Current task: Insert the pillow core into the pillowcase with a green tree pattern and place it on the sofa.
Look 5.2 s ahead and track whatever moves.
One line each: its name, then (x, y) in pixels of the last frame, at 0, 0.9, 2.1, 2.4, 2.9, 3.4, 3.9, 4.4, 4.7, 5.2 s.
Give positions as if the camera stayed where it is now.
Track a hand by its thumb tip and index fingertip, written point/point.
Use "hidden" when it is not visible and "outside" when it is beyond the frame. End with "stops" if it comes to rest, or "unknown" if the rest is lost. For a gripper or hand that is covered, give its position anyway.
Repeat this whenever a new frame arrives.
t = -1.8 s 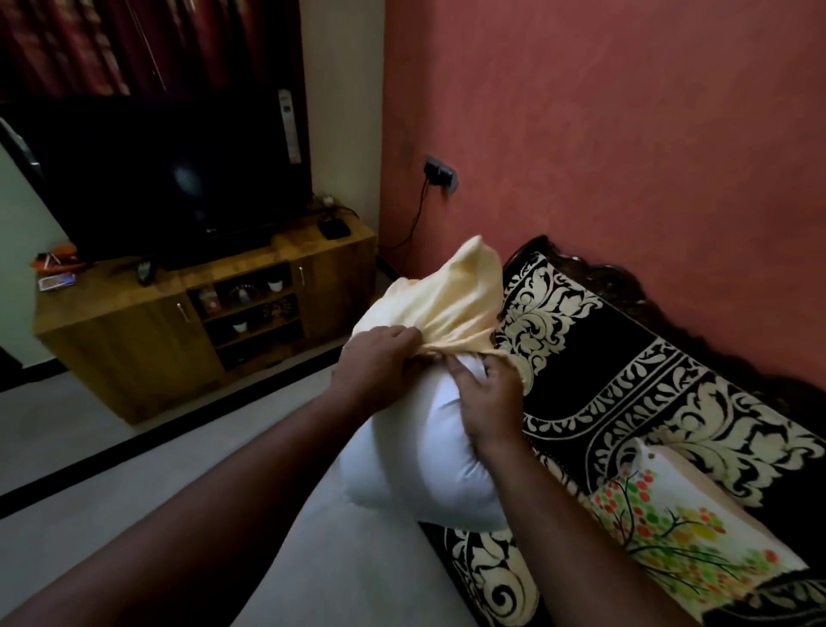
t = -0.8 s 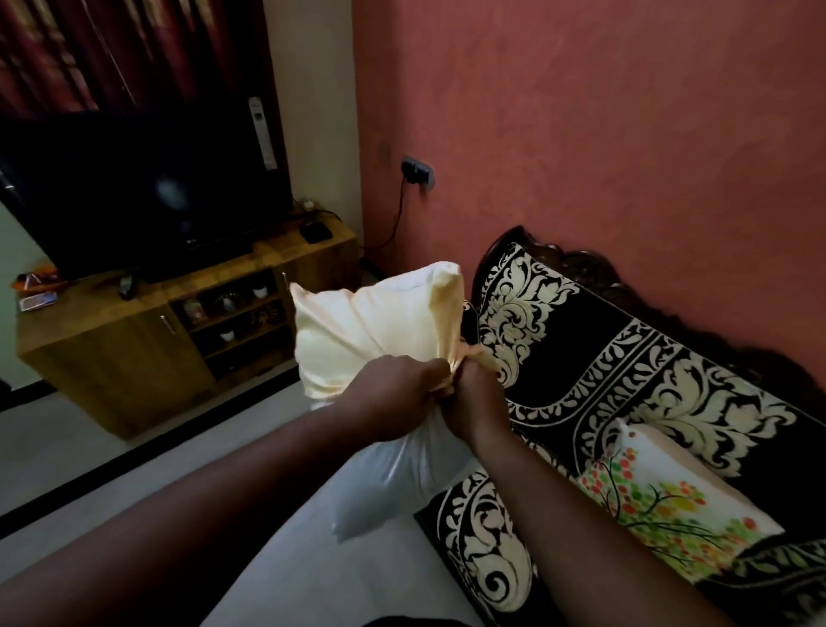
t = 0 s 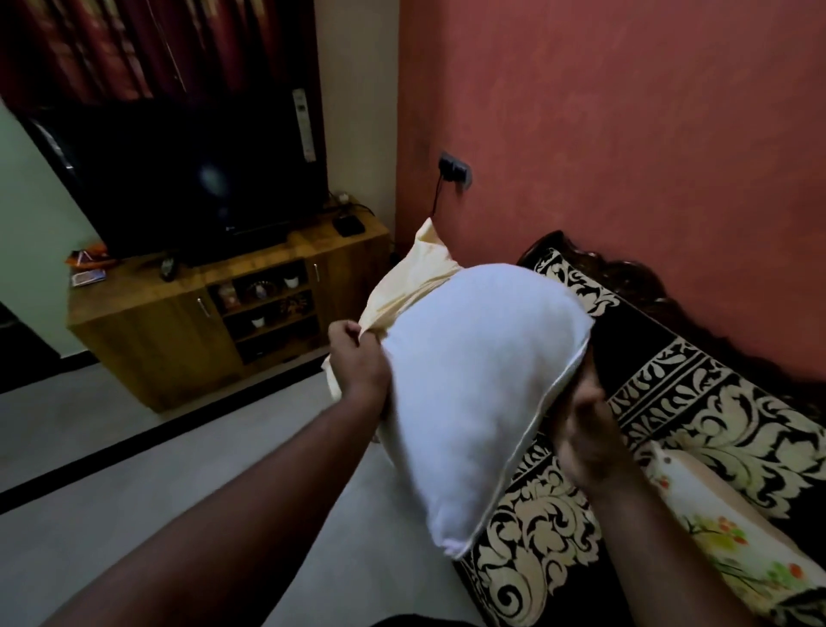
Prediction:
white pillow core: (471, 375) (480, 357) (482, 405) (438, 424) (436, 453) (471, 486) (511, 518) (526, 453) (516, 403) (465, 264)
cream pillowcase with green tree pattern: (403, 287) (420, 365) (381, 363) (393, 344) (428, 321) (451, 359) (501, 362) (516, 305) (503, 278) (395, 215)
left hand: (367, 337)/(363, 333) (421, 410)/(406, 381) (417, 391)/(404, 398) (378, 360)/(376, 341) (438, 350)/(424, 357) (437, 402)/(436, 399) (559, 425)/(568, 408) (558, 336)/(550, 350) (565, 346)/(543, 344) (454, 233)/(431, 237)
right hand: (563, 384)/(550, 338) (487, 380)/(528, 355) (491, 342)/(557, 316) (460, 388)/(480, 350) (441, 402)/(486, 350) (471, 426)/(466, 393) (541, 430)/(527, 406) (556, 365)/(544, 338) (531, 314)/(520, 319) (462, 283)/(521, 257)

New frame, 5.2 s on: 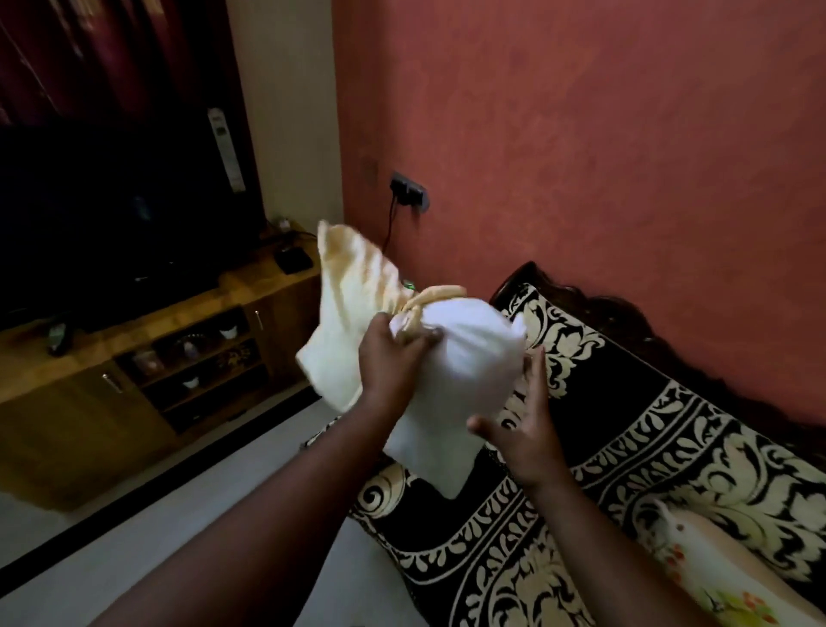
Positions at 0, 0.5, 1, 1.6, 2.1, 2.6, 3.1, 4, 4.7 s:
white pillow core: (458, 375) (484, 357) (481, 363) (504, 338) (514, 335) (464, 331) (450, 353) (458, 436) (459, 449)
cream pillowcase with green tree pattern: (355, 310) (372, 333) (413, 295) (453, 321) (471, 305) (433, 422) (403, 446) (391, 537) (471, 542)
left hand: (438, 330)/(407, 336) (475, 330)/(476, 319) (472, 343)/(455, 326) (504, 444)/(481, 418) (485, 455)/(482, 346) (429, 329)/(427, 303) (419, 342)/(410, 321) (416, 463)/(424, 441) (466, 535)/(468, 471)
right hand: (461, 418)/(527, 354) (468, 385)/(498, 353) (464, 381)/(500, 349) (532, 322)/(557, 322) (526, 307)/(534, 319) (493, 352)/(491, 357) (434, 472)/(422, 413) (417, 499)/(401, 480) (451, 480)/(482, 489)

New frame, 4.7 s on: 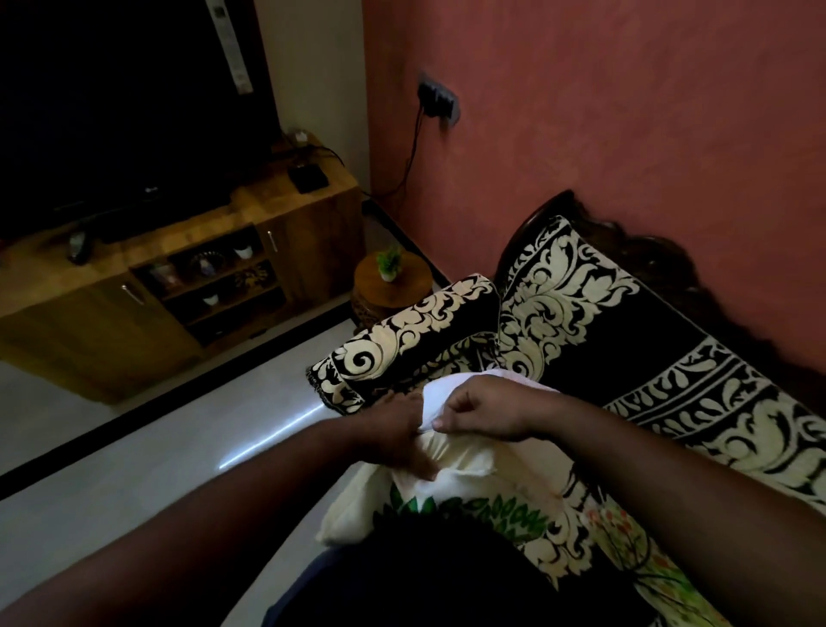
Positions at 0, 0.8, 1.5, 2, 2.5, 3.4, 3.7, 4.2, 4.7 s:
white pillow core: (445, 392) (425, 373) (366, 321) (377, 303) (365, 310) (358, 304) (353, 310) (347, 290) (373, 282)
cream pillowcase with green tree pattern: (445, 485) (379, 482) (395, 401) (375, 374) (377, 349) (384, 321) (389, 320) (379, 299) (400, 256)
left hand: (442, 477)/(455, 413) (422, 370)/(411, 347) (356, 385)/(361, 368) (349, 345)/(358, 338) (398, 272)/(384, 261) (384, 294)/(396, 234) (370, 289)/(402, 262) (383, 269)/(389, 263) (389, 254)/(385, 253)
right hand: (429, 423)/(462, 435) (429, 400)/(419, 416) (400, 361)/(410, 340) (404, 331)/(411, 353) (394, 334)/(388, 342) (409, 296)/(408, 301) (409, 300)/(409, 303) (397, 261)/(401, 247) (386, 288)/(390, 283)

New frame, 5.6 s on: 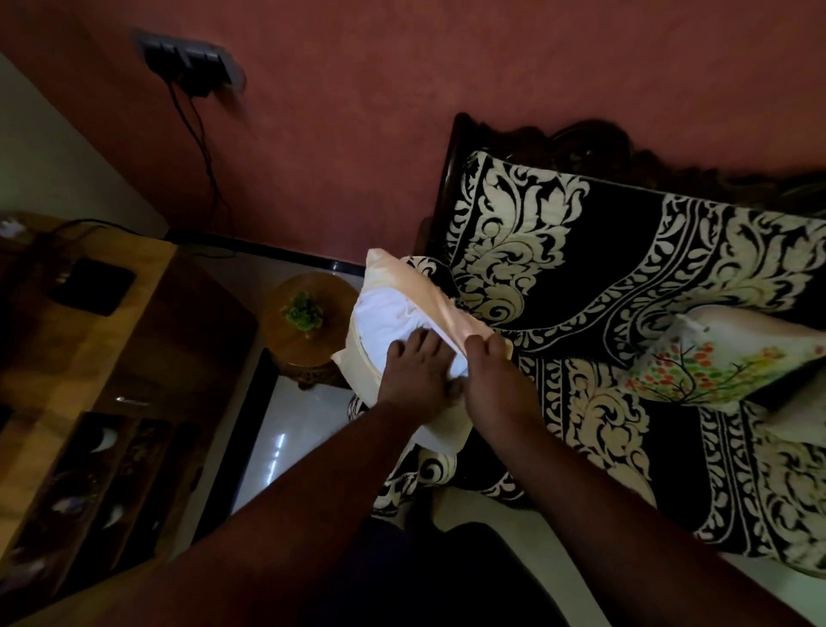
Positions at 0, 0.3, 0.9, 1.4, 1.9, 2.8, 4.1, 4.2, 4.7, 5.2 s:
white pillow core: (400, 330) (407, 326) (380, 326) (378, 315) (437, 333) (471, 386) (401, 326) (400, 322) (386, 327) (380, 325)
cream pillowcase with green tree pattern: (432, 356) (434, 353) (421, 343) (427, 391) (438, 404) (423, 423) (380, 393) stops
left hand: (460, 382)/(441, 362) (478, 383)/(452, 345) (447, 337)/(438, 336) (450, 291)/(437, 306) (464, 414)/(468, 356) (477, 449)/(475, 423) (427, 361)/(412, 327) (430, 365)/(417, 333) (420, 359)/(412, 338) (413, 360)/(406, 341)
right hand: (468, 375)/(475, 348) (501, 371)/(508, 381) (474, 368)/(483, 360) (481, 337)/(486, 338) (503, 374)/(505, 356) (506, 395)/(522, 390) (425, 341)/(432, 334) (420, 334)/(430, 336) (400, 336)/(407, 342) (401, 331)/(400, 333)

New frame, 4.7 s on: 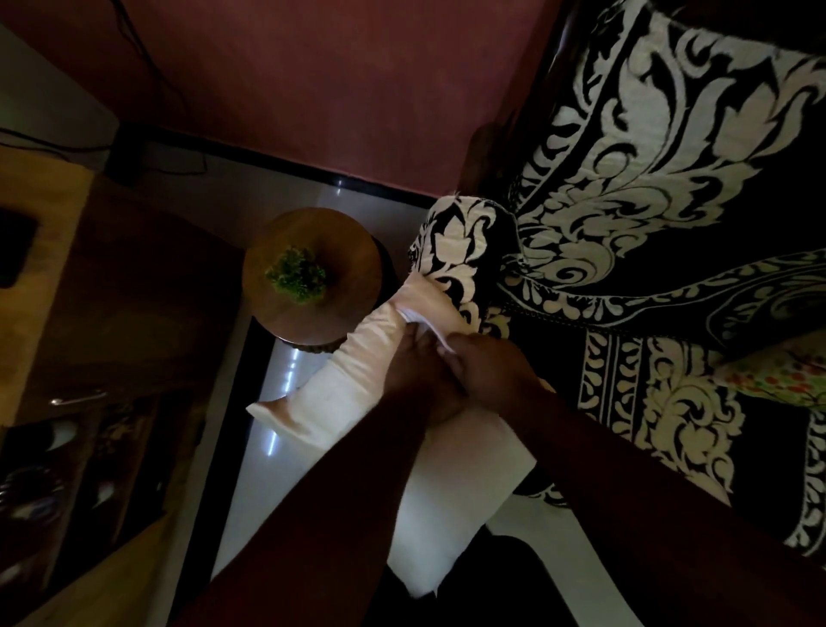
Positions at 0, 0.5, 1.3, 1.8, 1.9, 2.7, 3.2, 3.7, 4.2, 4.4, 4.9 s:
white pillow core: (419, 323) (412, 326) (476, 362) (483, 349) (476, 350) hidden hidden hidden hidden hidden hidden
cream pillowcase with green tree pattern: (407, 433) (412, 442) (411, 426) (416, 425) (417, 427) (436, 461) (460, 405) (471, 376) (453, 360) (450, 387) (449, 381)
left hand: (471, 379)/(457, 337) (462, 388)/(449, 341) (543, 495)/(554, 440) (544, 477)/(535, 420) (537, 473)/(541, 434) (471, 456)/(430, 417) (456, 412)/(420, 335) (451, 365)/(453, 310) (443, 338)/(434, 288) (471, 408)/(480, 364) (431, 404)/(423, 349)
right hand: (443, 347)/(452, 350) (446, 345)/(443, 342) (555, 442)/(553, 441) (551, 447)/(551, 442) (554, 444)/(554, 441) (449, 372)/(534, 316) (563, 341)/(573, 327) (477, 351)/(499, 305) (445, 328)/(477, 284) (475, 389)/(517, 358) (433, 381)/(479, 343)

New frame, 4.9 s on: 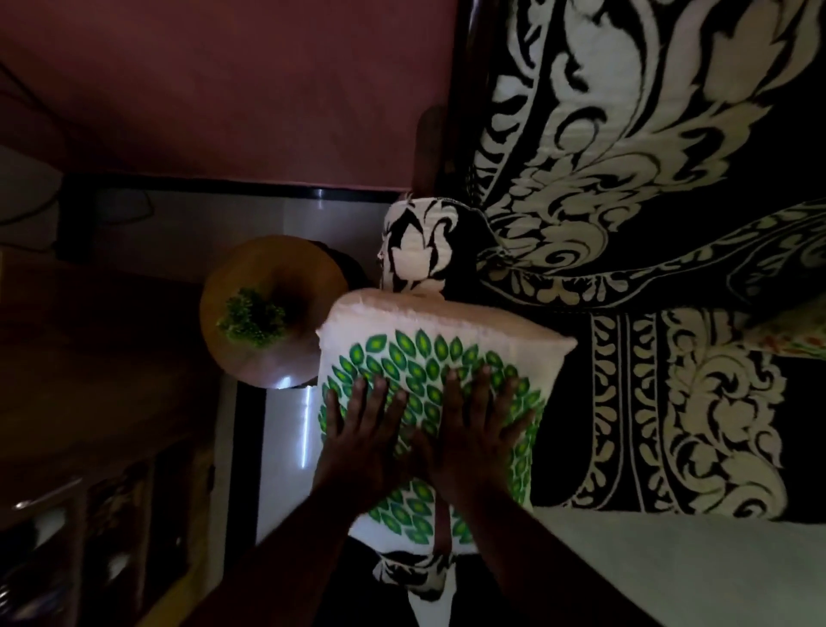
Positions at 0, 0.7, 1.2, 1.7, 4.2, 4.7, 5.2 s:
cream pillowcase with green tree pattern: (432, 420) (430, 388) (435, 384) (432, 376) (416, 444) (397, 440) (432, 427)
left hand: (417, 449)/(397, 387) (425, 387)/(403, 330) (424, 384)/(401, 323) (418, 365)/(392, 305) unknown
right hand: (413, 424)/(460, 370) (413, 365)/(459, 308) (411, 359)/(455, 303) (403, 340)/(446, 283) (404, 424)/(441, 363) (401, 434)/(431, 374) (527, 313)/(584, 305)

